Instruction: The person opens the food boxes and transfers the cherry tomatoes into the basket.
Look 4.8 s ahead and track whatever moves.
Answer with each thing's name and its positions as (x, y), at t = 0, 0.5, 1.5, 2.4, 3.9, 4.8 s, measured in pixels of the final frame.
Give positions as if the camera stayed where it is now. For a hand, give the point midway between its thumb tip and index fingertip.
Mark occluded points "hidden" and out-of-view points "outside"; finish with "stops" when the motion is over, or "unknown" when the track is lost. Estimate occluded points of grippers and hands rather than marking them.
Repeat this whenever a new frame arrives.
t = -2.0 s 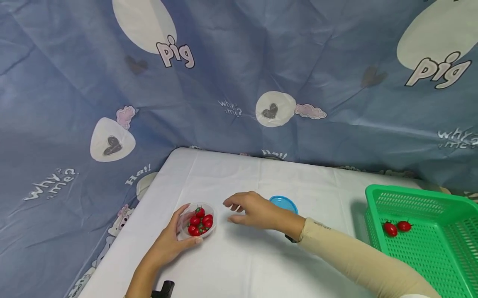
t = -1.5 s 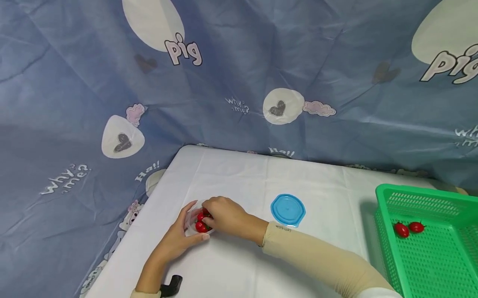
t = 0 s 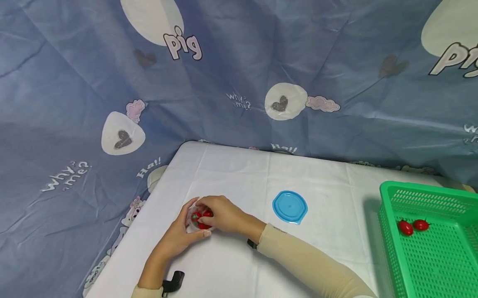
red cherry tomato: (207, 214) (213, 211) (258, 184) (376, 190) hidden (419, 239)
right hand: (193, 213) (198, 211) (242, 187) (361, 189) (403, 226) (413, 200)

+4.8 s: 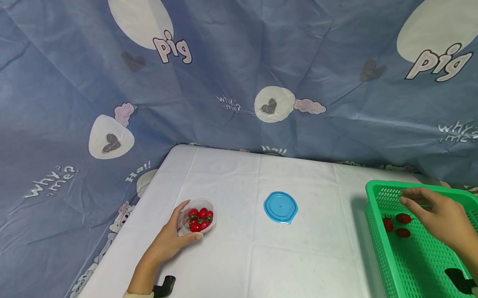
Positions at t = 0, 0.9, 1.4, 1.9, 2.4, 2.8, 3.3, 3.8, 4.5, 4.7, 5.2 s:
red cherry tomato: (194, 226) (194, 226) (194, 226) (194, 226) (194, 226) (194, 226) (192, 227) (191, 225) (192, 217) (195, 209) (213, 199)
right hand: (395, 196) (317, 184) (254, 194) (203, 215) (194, 225) (196, 228) (194, 228) (190, 228) (186, 222) (189, 213) (204, 204)

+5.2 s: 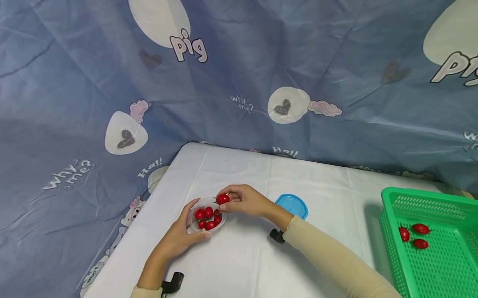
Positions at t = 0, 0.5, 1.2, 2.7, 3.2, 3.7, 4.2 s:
red cherry tomato: (223, 199) (245, 196) (297, 195) (431, 233) (417, 235) (412, 235) (412, 238)
right hand: (215, 203) (237, 200) (289, 198) (414, 232) (400, 237) (399, 236) (408, 220)

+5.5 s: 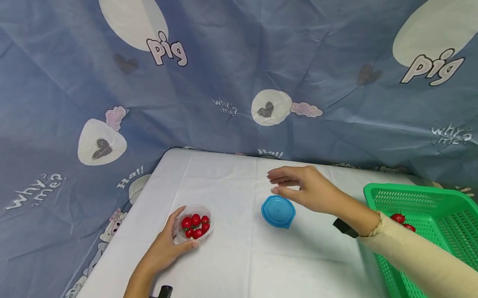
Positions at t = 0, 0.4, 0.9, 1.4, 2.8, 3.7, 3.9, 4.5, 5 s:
red cherry tomato: (187, 223) (187, 223) (187, 223) (186, 225) (184, 230) (187, 227) (193, 223) (222, 204) (256, 194)
right hand: (265, 185) (215, 207) (184, 227) (178, 224) (179, 233) (180, 229) (186, 226) (215, 207) (251, 197)

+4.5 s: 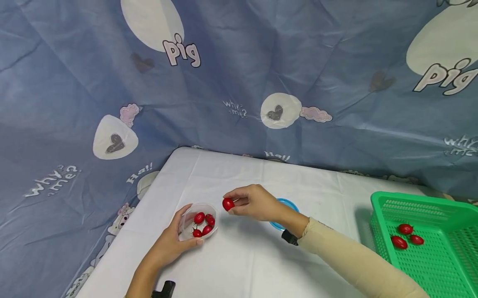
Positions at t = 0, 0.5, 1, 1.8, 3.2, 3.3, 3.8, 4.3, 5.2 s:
red cherry tomato: (228, 204) (264, 195) (316, 197) (422, 235) (410, 244) stops
right hand: (222, 206) (258, 198) (310, 200) (413, 232) (412, 233) (415, 230) (392, 199) (315, 188) (207, 216)

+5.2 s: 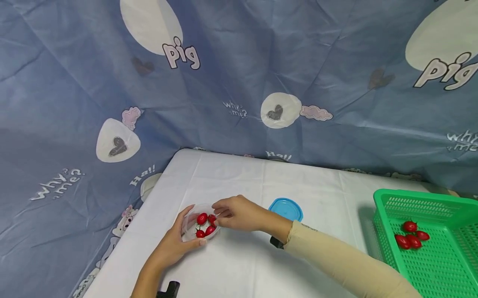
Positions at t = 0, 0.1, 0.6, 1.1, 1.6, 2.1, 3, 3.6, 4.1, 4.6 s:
red cherry tomato: (202, 219) (202, 219) (201, 219) (197, 219) (193, 223) (191, 226) (204, 205) (224, 201) (267, 201) (330, 199)
right hand: (209, 216) (203, 218) (197, 222) (192, 225) (190, 225) (188, 227) (200, 208) (220, 204) (264, 203) (327, 202)

